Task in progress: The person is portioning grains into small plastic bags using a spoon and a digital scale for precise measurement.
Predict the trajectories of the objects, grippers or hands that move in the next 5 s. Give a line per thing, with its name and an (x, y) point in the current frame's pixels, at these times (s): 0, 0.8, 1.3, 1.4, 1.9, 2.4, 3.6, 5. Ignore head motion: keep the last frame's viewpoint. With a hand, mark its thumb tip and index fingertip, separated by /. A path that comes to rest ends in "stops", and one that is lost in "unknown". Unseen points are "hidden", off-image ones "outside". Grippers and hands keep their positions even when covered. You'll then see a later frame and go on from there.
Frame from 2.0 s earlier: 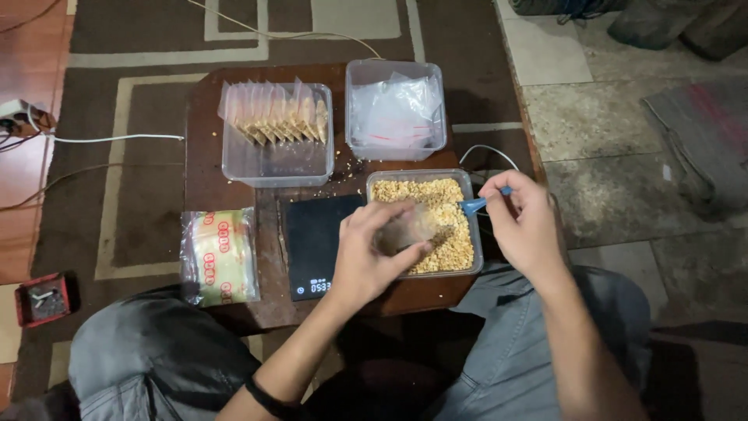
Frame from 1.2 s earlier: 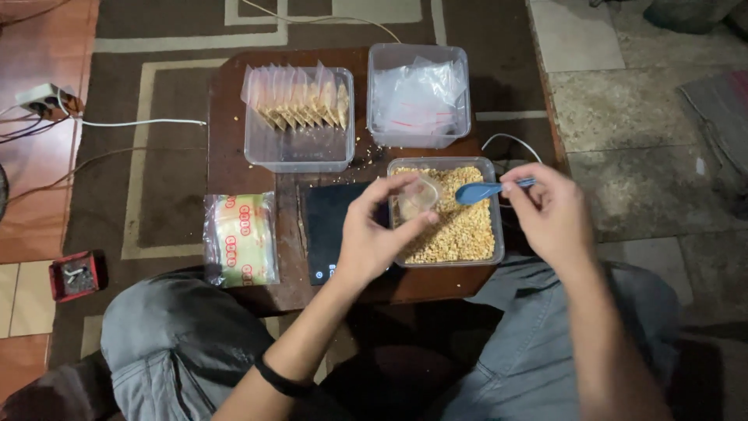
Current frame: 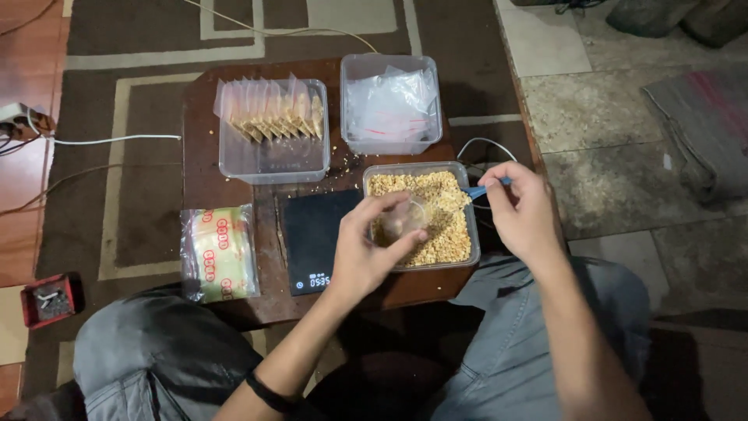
blue plastic spoon: (477, 192) (481, 185) (434, 193) (421, 205) (435, 211) (475, 194) (447, 187) (474, 194)
small clear zip bag of grains: (402, 222) (399, 217) (385, 197) (386, 197) (386, 202) (393, 222) (390, 204) (408, 222)
left hand: (428, 238)/(412, 195) (424, 236)/(405, 194) (406, 217)/(383, 175) (407, 216)/(383, 176) (408, 219)/(385, 176) (421, 238)/(406, 193) (413, 220)/(390, 180) (429, 239)/(414, 196)
right hand: (492, 186)/(479, 188) (503, 176)/(489, 172) (448, 195)/(438, 189) (437, 201)/(424, 198) (443, 206)/(436, 206) (491, 190)/(479, 187) (466, 187)/(453, 180) (491, 192)/(477, 189)

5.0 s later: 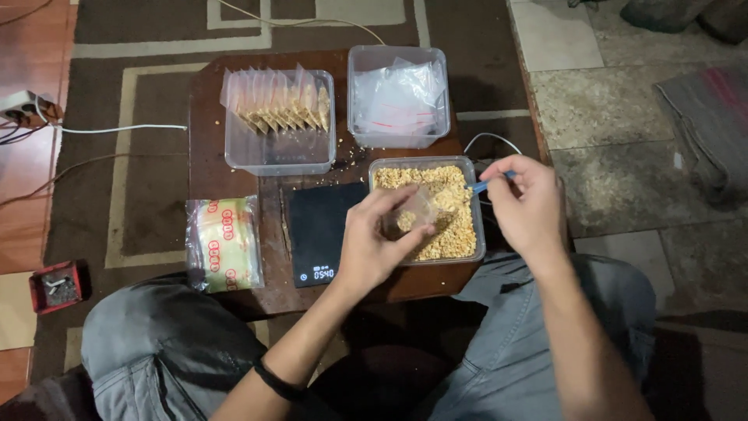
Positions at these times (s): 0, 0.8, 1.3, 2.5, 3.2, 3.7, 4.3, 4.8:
blue plastic spoon: (480, 187) (486, 196) (461, 216) (456, 204) (465, 205) (485, 194) stops
small clear zip bag of grains: (413, 214) (400, 199) (400, 199) (416, 218) (400, 200) (423, 206) (427, 210) (429, 210)
left hand: (434, 232)/(419, 188) (421, 218)/(400, 176) (422, 220)/(401, 176) (435, 238)/(419, 196) (416, 218)/(394, 186) (432, 243)/(407, 193) (436, 242)/(419, 225) (432, 242)/(417, 225)
right hand: (498, 185)/(483, 182) (504, 191)/(492, 189) (473, 211)/(463, 213) (468, 198)/(455, 195) (477, 201)/(473, 198) (409, 222)/(421, 194) (424, 214)/(427, 201) (425, 224)/(436, 199)

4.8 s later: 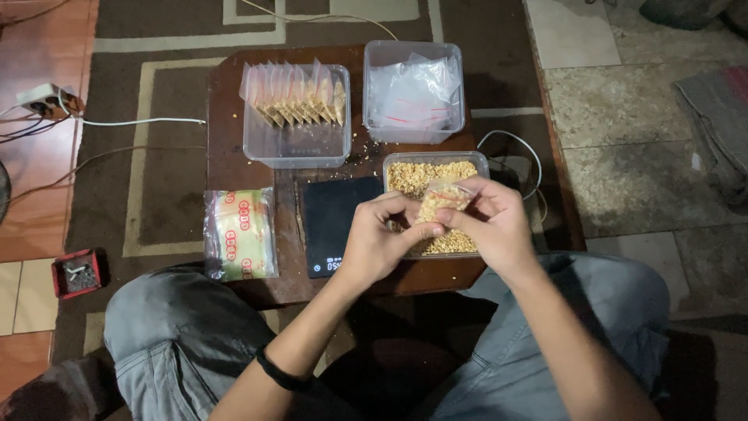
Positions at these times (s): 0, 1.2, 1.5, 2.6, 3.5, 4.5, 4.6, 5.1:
small clear zip bag of grains: (442, 203) (463, 207) (466, 208) (454, 222) (439, 205) stops
left hand: (444, 235)/(429, 218) (426, 230)/(444, 180) (428, 228)/(448, 177) (443, 231)/(418, 158) (427, 209)/(421, 216) (447, 232)/(410, 240) (443, 228)/(408, 236) (441, 228)/(417, 231)
right hand: (438, 217)/(449, 193) (457, 216)/(455, 198) (457, 215)/(454, 196) (456, 220)/(448, 206) (443, 209)/(443, 190) (427, 230)/(433, 206) (429, 224)/(435, 208) (436, 207)/(435, 194)

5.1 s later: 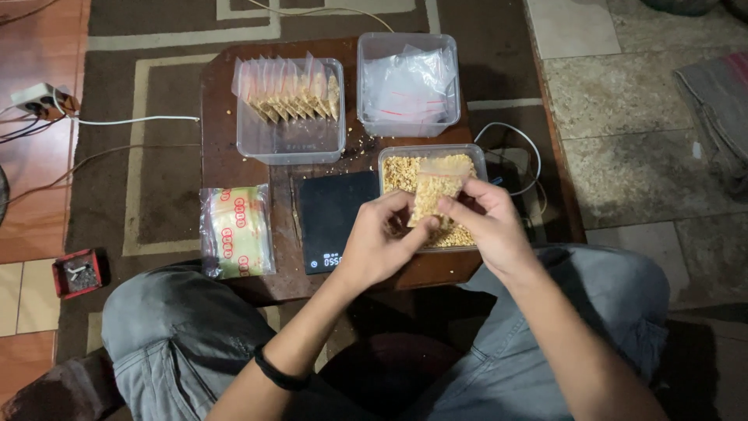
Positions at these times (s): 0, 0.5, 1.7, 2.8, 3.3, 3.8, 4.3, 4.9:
small clear zip bag of grains: (437, 194) (450, 192) (463, 205) (432, 207) (431, 197) (432, 195) (442, 197) (438, 203)
left hand: (438, 223)/(414, 225) (433, 218)/(413, 161) (424, 224)/(441, 176) (416, 194)/(415, 198) (435, 214)/(419, 212) (450, 226)/(412, 235) (441, 218)/(423, 222) (435, 213)/(426, 212)
right hand: (433, 201)/(432, 188) (449, 202)/(449, 191) (455, 208)/(448, 197) (445, 190)/(431, 180) (432, 203)/(433, 180) (434, 207)/(433, 203) (439, 205)/(440, 194) (434, 203)/(435, 192)

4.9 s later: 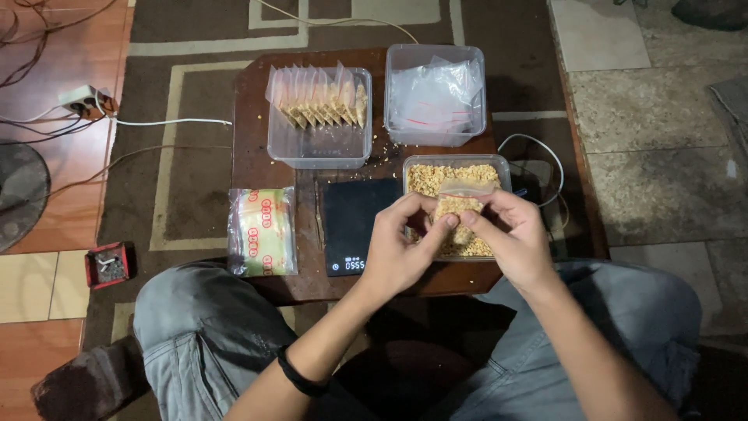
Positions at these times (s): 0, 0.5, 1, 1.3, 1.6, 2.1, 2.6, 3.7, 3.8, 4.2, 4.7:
small clear zip bag of grains: (459, 209) (456, 213) (460, 208) (460, 207) (490, 199) (489, 214) (492, 213) (455, 213) stops
left hand: (456, 220)/(447, 218) (453, 217)/(446, 214) (474, 244)/(444, 246) (467, 239)/(443, 241) (442, 227)/(448, 169) (438, 232)/(463, 177) (438, 234)/(461, 175) (441, 213)/(432, 218) (455, 231)/(434, 224) (460, 231)/(432, 240) (472, 238)/(445, 253)
right hand: (455, 210)/(457, 198) (448, 210)/(452, 202) (471, 201)/(472, 191) (460, 211)/(461, 194) (489, 211)/(489, 190) (479, 220)/(473, 203) (483, 218)/(477, 203) (476, 197)/(463, 192) (480, 197)/(466, 194) (473, 193)/(457, 190) (471, 192)/(459, 177)

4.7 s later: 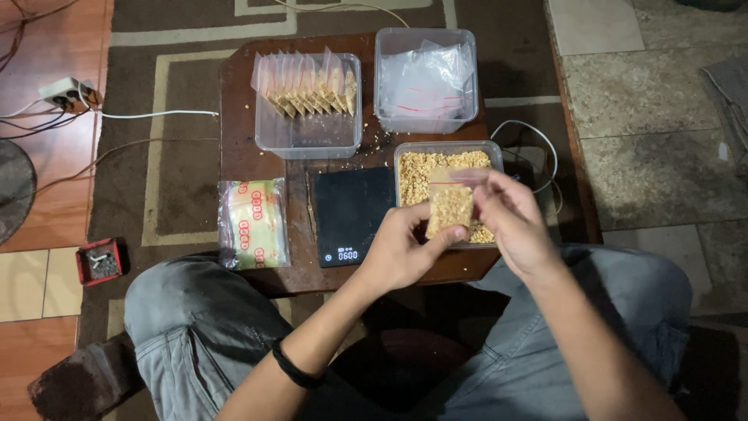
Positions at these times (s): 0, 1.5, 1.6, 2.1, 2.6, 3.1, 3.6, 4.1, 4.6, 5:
blue plastic spoon: (514, 179) (514, 179) (514, 179) (482, 194) (479, 192) (473, 194) (507, 180) stops
small clear zip bag of grains: (451, 205) (449, 226) (448, 230) (297, 140) (277, 122) stops
left hand: (468, 229)/(440, 245) (440, 205)/(437, 206) (439, 206)/(436, 209) (277, 118)/(275, 129) (270, 106)/(257, 114) (263, 118)/(258, 130) (300, 89)/(281, 79) (342, 76)/(336, 76) (338, 79)/(320, 58) (349, 87)/(325, 68)
right hand: (466, 181)/(454, 167) (448, 206)/(445, 203) (444, 209)/(444, 204) (501, 175)/(494, 173) (484, 183)/(475, 185) (473, 189)/(465, 190) (467, 196)/(458, 197) (463, 205)/(454, 203) stops

